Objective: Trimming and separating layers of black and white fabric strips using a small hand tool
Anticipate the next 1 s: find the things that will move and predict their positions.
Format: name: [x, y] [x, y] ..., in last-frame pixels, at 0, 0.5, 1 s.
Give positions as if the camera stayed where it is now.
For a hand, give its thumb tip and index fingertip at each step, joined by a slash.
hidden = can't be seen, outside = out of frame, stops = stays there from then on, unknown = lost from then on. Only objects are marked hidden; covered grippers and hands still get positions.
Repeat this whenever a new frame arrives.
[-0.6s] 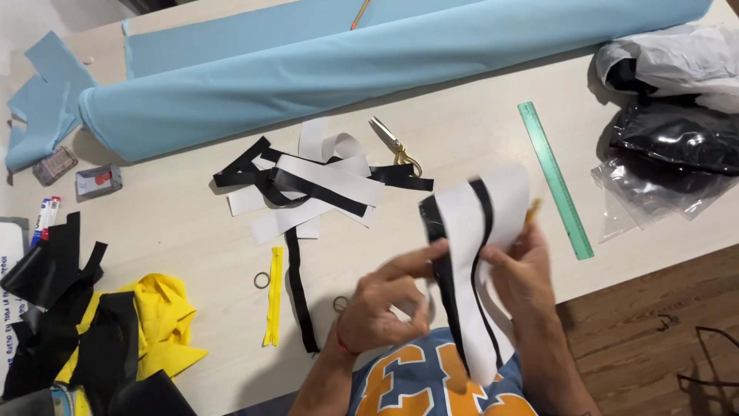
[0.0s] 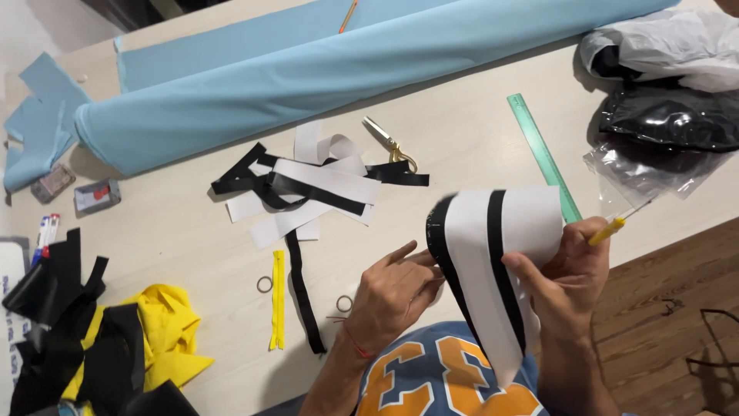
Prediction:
white fabric piece with black stripes: [491, 254] [449, 235] [410, 206]
yellow-handled seam ripper: [607, 230] [515, 178] [476, 299]
left hand: [443, 278]/[434, 284] [434, 283]/[437, 279] [441, 297]/[435, 292]
right hand: [513, 258]/[568, 241] [469, 211]/[504, 202] [481, 298]/[484, 318]

